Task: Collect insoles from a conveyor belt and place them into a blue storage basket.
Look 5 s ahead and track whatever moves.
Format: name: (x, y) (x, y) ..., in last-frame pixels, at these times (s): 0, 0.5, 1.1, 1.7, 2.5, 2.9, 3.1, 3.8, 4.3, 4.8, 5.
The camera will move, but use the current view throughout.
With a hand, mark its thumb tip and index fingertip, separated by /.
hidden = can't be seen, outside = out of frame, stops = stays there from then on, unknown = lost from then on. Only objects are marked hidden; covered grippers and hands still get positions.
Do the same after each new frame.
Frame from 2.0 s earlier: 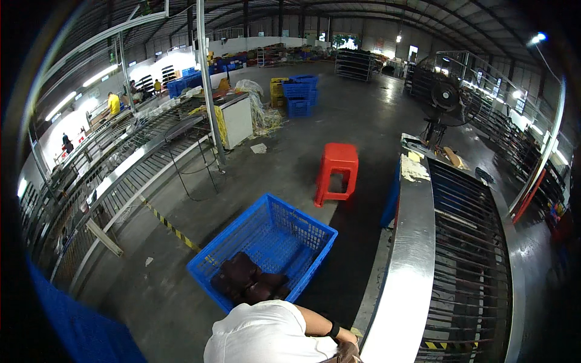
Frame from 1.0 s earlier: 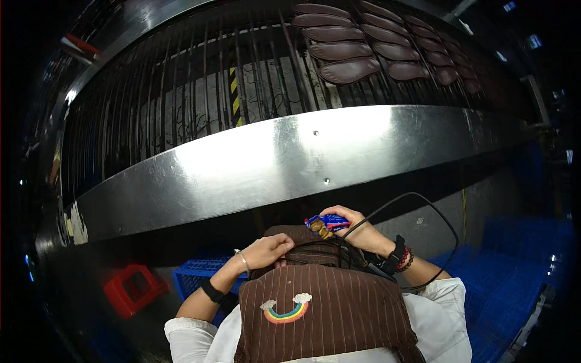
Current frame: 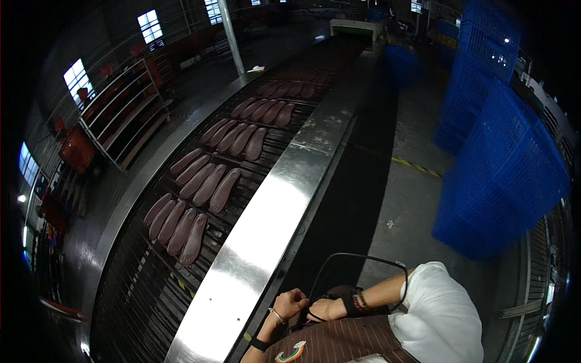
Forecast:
stack of brown insoles: (193, 240) (193, 240) (193, 240) (194, 250) (175, 230) (162, 225) (162, 224) (153, 214) (175, 279) (209, 334) (248, 347)
stack of brown insoles: (193, 170) (193, 170) (193, 170) (178, 160) (180, 169) (185, 182) (186, 181) (198, 183) (198, 195) (216, 217) (222, 214)
left hand: (308, 301)/(303, 299) (319, 292)/(318, 295) (190, 248)/(195, 248) (191, 262)/(196, 261) (166, 239)/(172, 240) (152, 231)/(156, 231) (153, 231)/(156, 230) (147, 219)/(149, 221) (171, 293)/(174, 290) (214, 353)/(213, 345) outside/(253, 361)
right hand: (312, 318)/(315, 317) (339, 297)/(332, 301) (231, 131)/(239, 136) (198, 148)/(202, 144) (186, 166)/(190, 160) (188, 180)/(190, 174) (187, 179)/(191, 175) (193, 183)/(197, 186) (199, 194)/(199, 200) (221, 210)/(211, 209) (221, 214)/(205, 205)

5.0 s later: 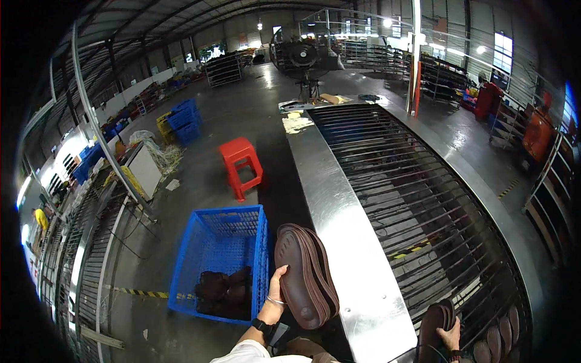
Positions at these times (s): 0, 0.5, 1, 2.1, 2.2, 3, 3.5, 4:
stack of brown insoles: (305, 276) (229, 341) (143, 324) (226, 305) (229, 310) (228, 283) (242, 303) (249, 304)
stack of brown insoles: (436, 331) (415, 284) (266, 248) (238, 255) (238, 258) (227, 257) (242, 257) (249, 274)
left hand: (283, 268)/(293, 266) (218, 325)/(229, 322) (132, 328)/(141, 322) (204, 295)/(208, 292) (205, 299)/(209, 296) (228, 262)/(230, 265) (250, 279)/(246, 276) (252, 288)/(249, 284)
right hand: (437, 329)/(456, 314) (433, 281)/(418, 276) (261, 235)/(265, 236) (236, 255)/(237, 247) (235, 258)/(237, 250) (224, 251)/(226, 249) (238, 255)/(237, 252) (250, 279)/(248, 269)

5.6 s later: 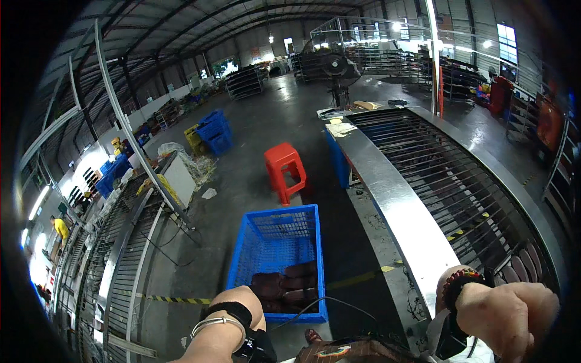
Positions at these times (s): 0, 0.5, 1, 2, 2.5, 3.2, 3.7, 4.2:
stack of brown insoles: hidden (503, 295) (503, 295) (503, 295) (503, 295) (495, 264) (505, 256) (515, 252)

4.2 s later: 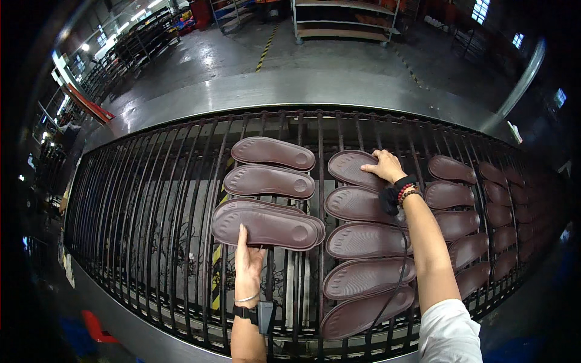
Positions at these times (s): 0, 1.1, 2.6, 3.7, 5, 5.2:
stack of brown insoles: (268, 225) (283, 163) outside hidden outside outside
stack of brown insoles: (361, 171) (379, 247) outside outside outside (190, 362)
left hand: (243, 227)/(250, 224) (259, 153)/(266, 150) outside unknown
right hand: (365, 167)/(374, 155) (381, 247)/(373, 236) outside/(367, 336) outside outside/(182, 359) (193, 360)/(188, 352)

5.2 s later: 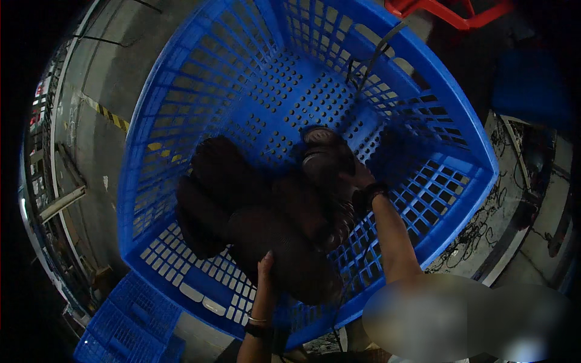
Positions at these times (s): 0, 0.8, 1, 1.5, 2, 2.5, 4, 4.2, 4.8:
stack of brown insoles: (283, 254) (300, 217) (290, 220) (297, 218) (293, 211) (293, 211) hidden hidden hidden
stack of brown insoles: (330, 169) (350, 148) (338, 166) (331, 154) (339, 154) (339, 154) hidden hidden hidden
left hand: (266, 263)/(271, 251) (309, 201)/(296, 191) (306, 243)/(294, 235) (316, 239)/(301, 229) (258, 328)/(243, 302) outside outside outside outside
right hand: (334, 179)/(346, 155) (356, 136)/(363, 114) (346, 147)/(347, 132) (348, 153)/(351, 122) (417, 248)/(419, 209) outside outside outside outside

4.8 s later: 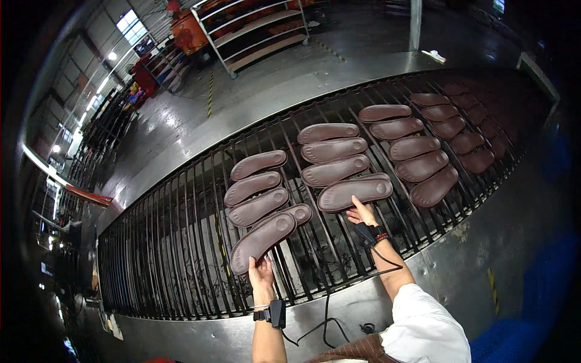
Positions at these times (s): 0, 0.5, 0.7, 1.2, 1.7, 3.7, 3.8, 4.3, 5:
stack of brown insoles: (264, 241) (275, 224) (257, 218) (251, 215) (241, 208) (263, 322) (261, 328) outside outside
stack of brown insoles: (355, 192) (343, 177) (339, 177) (337, 154) (333, 142) (288, 288) (285, 295) (270, 338) (273, 344)
left hand: (253, 256)/(257, 254) (256, 236)/(264, 236) (239, 224)/(244, 224) (239, 214)/(241, 219) (226, 209)/(230, 210) (246, 320)/(253, 307) (246, 326)/(253, 312) outside outside
right hand: (354, 198)/(356, 203) (336, 186)/(339, 189) (328, 181)/(331, 185) (330, 153)/(330, 159) (321, 149)/(322, 148) (308, 292)/(300, 295) (304, 296)/(297, 300) (284, 345)/(268, 317) (284, 353)/(275, 326)

